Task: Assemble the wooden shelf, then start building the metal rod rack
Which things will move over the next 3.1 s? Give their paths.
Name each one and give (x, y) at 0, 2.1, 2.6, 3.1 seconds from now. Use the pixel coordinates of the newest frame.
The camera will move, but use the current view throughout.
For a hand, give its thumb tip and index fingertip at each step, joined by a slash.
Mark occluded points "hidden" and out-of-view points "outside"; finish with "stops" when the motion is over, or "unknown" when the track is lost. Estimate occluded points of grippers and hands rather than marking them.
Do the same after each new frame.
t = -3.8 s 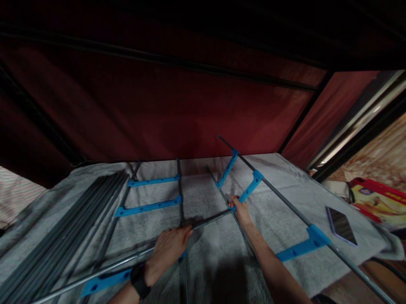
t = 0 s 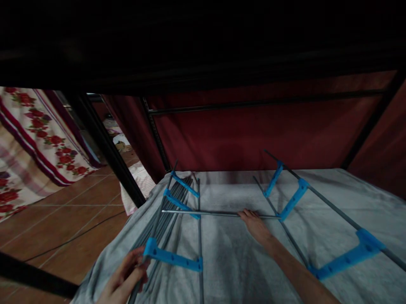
gray metal rod: (220, 215) (246, 222) (250, 223) (252, 223)
right hand: (248, 221)/(238, 216) (267, 226)/(254, 221) (271, 227)/(257, 222) (272, 227)/(259, 223)

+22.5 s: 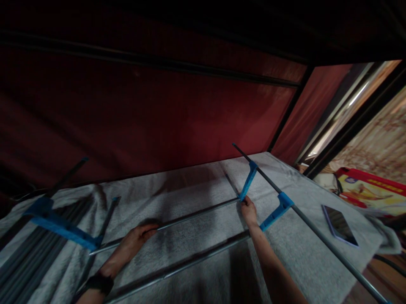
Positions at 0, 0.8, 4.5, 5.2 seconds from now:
rack side frame with blue brackets: (13, 232) (13, 232) hidden outside
rack side frame with blue brackets: (275, 215) (275, 215) (249, 191) (249, 191)
gray metal rod: (174, 222) (175, 224) (199, 213) (182, 216)
right hand: (242, 204)/(239, 196) (242, 204)/(239, 197) (191, 221)/(187, 223) (216, 216)/(212, 210)

